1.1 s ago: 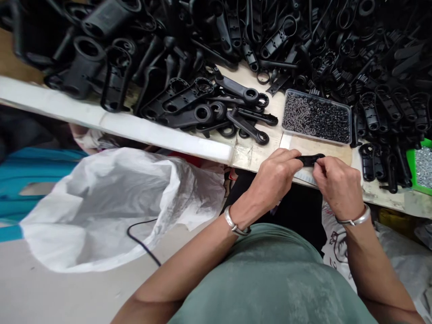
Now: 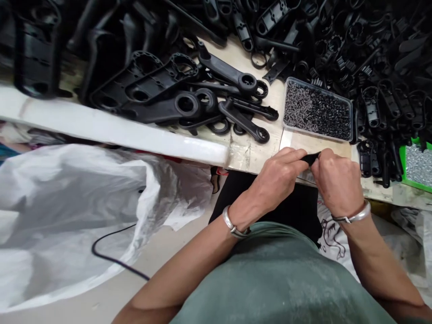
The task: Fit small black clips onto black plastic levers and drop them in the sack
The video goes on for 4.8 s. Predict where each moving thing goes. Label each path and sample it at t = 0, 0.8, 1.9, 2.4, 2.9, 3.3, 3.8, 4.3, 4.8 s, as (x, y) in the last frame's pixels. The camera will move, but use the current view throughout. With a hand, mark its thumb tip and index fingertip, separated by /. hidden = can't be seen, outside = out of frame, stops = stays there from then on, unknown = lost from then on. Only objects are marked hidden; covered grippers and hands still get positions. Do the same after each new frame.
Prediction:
black plastic lever: (308, 159) (328, 167) (386, 156) (388, 162) hidden hidden hidden hidden hidden
black plastic lever: (244, 121) (244, 121) (244, 121) (244, 121) (244, 121) (244, 121) (245, 124) (309, 153) (313, 159)
left hand: (299, 163)/(306, 172) (318, 179)/(326, 180) (251, 142)/(255, 134) (259, 143)/(264, 141) (248, 143)/(254, 141) (244, 142)/(249, 142) (245, 125)/(256, 131) (313, 146)/(311, 151) (309, 166)/(315, 158)
right hand: (324, 161)/(322, 164) (335, 166)/(337, 156) (388, 151)/(377, 136) (366, 175)/(366, 167) (358, 150)/(358, 143) (354, 135)/(352, 129) (364, 150)/(369, 142) (335, 163)/(335, 141) (335, 159)/(327, 150)

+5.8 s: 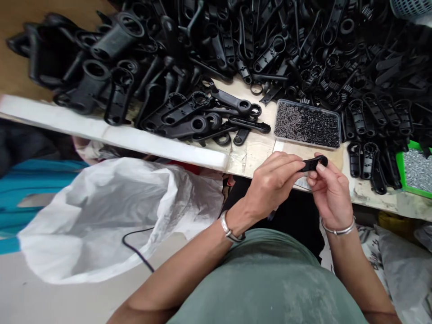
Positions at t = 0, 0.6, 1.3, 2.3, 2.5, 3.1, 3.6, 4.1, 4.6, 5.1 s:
black plastic lever: (309, 165) (305, 170) (301, 166) (295, 159) stops
small black clip with spring: hidden hidden hidden hidden hidden hidden (323, 127) (311, 133) (310, 136) (309, 136)
left hand: (303, 172)/(307, 168) (299, 173)/(302, 170) (295, 170)/(299, 167) (284, 123)/(284, 134) (289, 124)/(288, 136) (297, 124)/(299, 135) (312, 121)/(305, 115) (314, 130)/(300, 123) (313, 136)/(298, 129) (314, 139)/(298, 132)
right hand: (316, 164)/(316, 158) (312, 172)/(308, 162) (319, 167)/(316, 156) (316, 127)/(311, 127) (319, 128)/(312, 126) (320, 126)/(315, 128) (323, 126)/(326, 120) (315, 136)/(325, 130) (310, 139)/(322, 133) (310, 140)/(321, 134)

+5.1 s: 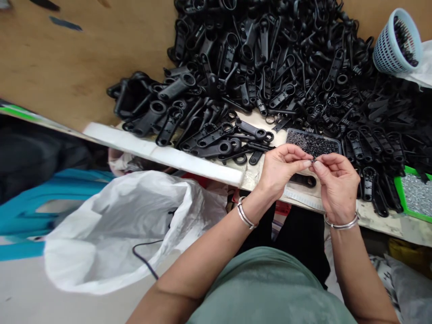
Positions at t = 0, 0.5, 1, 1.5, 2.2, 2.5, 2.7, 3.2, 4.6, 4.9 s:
small black clip with spring: (313, 161) (314, 164) (317, 165) (319, 168) (321, 190) (313, 187) (312, 186) hidden hidden hidden
left hand: (318, 164)/(304, 157) (319, 166)/(305, 160) (318, 169)/(307, 164) (316, 179)/(319, 170) (295, 188)/(305, 186) (296, 188)/(305, 184) (296, 189)/(305, 186) (297, 190)/(306, 186) (297, 187)/(302, 191) (298, 187)/(302, 189)
right hand: (314, 163)/(323, 159) (313, 164)/(315, 162) (315, 168)/(314, 166) (324, 171)/(326, 168) (323, 192)/(320, 192) (317, 189)/(313, 191) (316, 189)/(312, 191) (311, 189)/(307, 190) (312, 188)/(309, 193) (318, 186)/(323, 178)

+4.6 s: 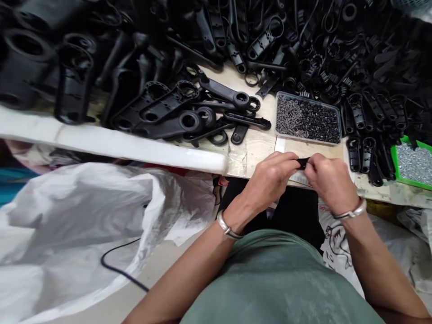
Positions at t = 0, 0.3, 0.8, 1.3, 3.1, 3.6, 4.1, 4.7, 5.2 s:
black plastic lever: (302, 164) (305, 160) (312, 164) (312, 169) hidden hidden hidden hidden hidden
black plastic lever: (249, 120) (249, 120) (249, 120) (249, 120) (249, 120) (255, 122) (291, 153) (294, 160) (294, 160)
left hand: (297, 166)/(302, 170) (298, 167)/(303, 168) (306, 178)/(314, 178) (312, 188)/(316, 186) (231, 153)/(235, 152) (256, 121)/(253, 127) (280, 156)/(279, 160) (286, 116)/(285, 127) (290, 117)/(293, 126)
right hand: (310, 166)/(306, 170) (321, 164)/(324, 153) (318, 162)/(321, 156) (318, 167)/(312, 152) unknown

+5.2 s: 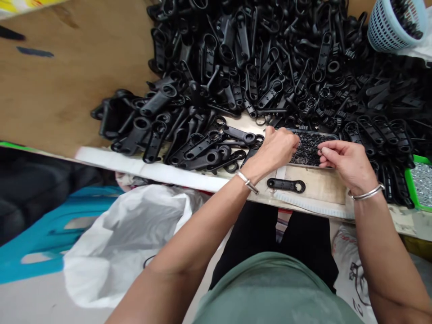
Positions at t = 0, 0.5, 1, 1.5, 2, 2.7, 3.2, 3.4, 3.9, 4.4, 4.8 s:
small black clip with spring: hidden (313, 150) (297, 145) (296, 146) (295, 147) (303, 147) (307, 160) (305, 169) (309, 177) (309, 183) (309, 186)
left hand: (289, 147)/(292, 154) (291, 143)/(295, 142) (294, 145)/(299, 143) (294, 148)/(296, 144) (291, 150)/(295, 145) (291, 143)/(297, 134) (298, 157)/(301, 148) (300, 167)/(301, 159) (304, 181)/(305, 172) (303, 186)/(310, 176) (304, 189)/(310, 184)
right hand: (317, 148)/(316, 147) (313, 147)/(313, 150) (295, 145)/(297, 147) (299, 150)/(296, 150) (299, 150)/(293, 151) (301, 146)/(302, 148) (307, 157)/(307, 160) (312, 168)/(311, 165) (312, 184)/(312, 175) (310, 189)/(313, 179) (311, 191)/(311, 184)

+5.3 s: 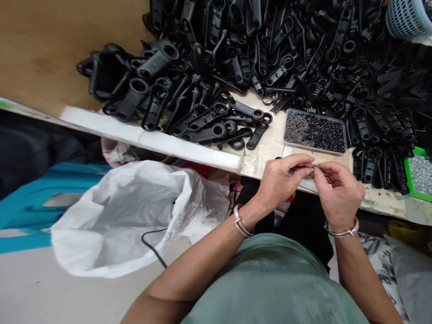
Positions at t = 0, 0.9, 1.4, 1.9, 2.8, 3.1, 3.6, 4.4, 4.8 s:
black plastic lever: (298, 169) (301, 169) (303, 173) (305, 175) (304, 174) (303, 173) (303, 174) stops
small black clip with spring: (314, 167) (320, 175) (319, 175) (320, 178) (319, 178) (319, 178) (318, 178) (317, 176) (312, 176)
left hand: (307, 169)/(314, 162) (305, 169)/(307, 167) (300, 167)/(302, 175) (303, 172)/(307, 179) (301, 172)/(307, 177) (304, 171)/(308, 176) (294, 176)/(301, 170) (297, 179)/(305, 175) (297, 178)/(304, 175)
right hand: (316, 169)/(317, 168) (322, 177)/(323, 175) (322, 177)/(322, 176) (323, 179)/(324, 177) (322, 179)/(323, 177) (321, 179)/(322, 177) (322, 179)/(323, 178) (321, 177)/(319, 177) (317, 178)/(311, 179)

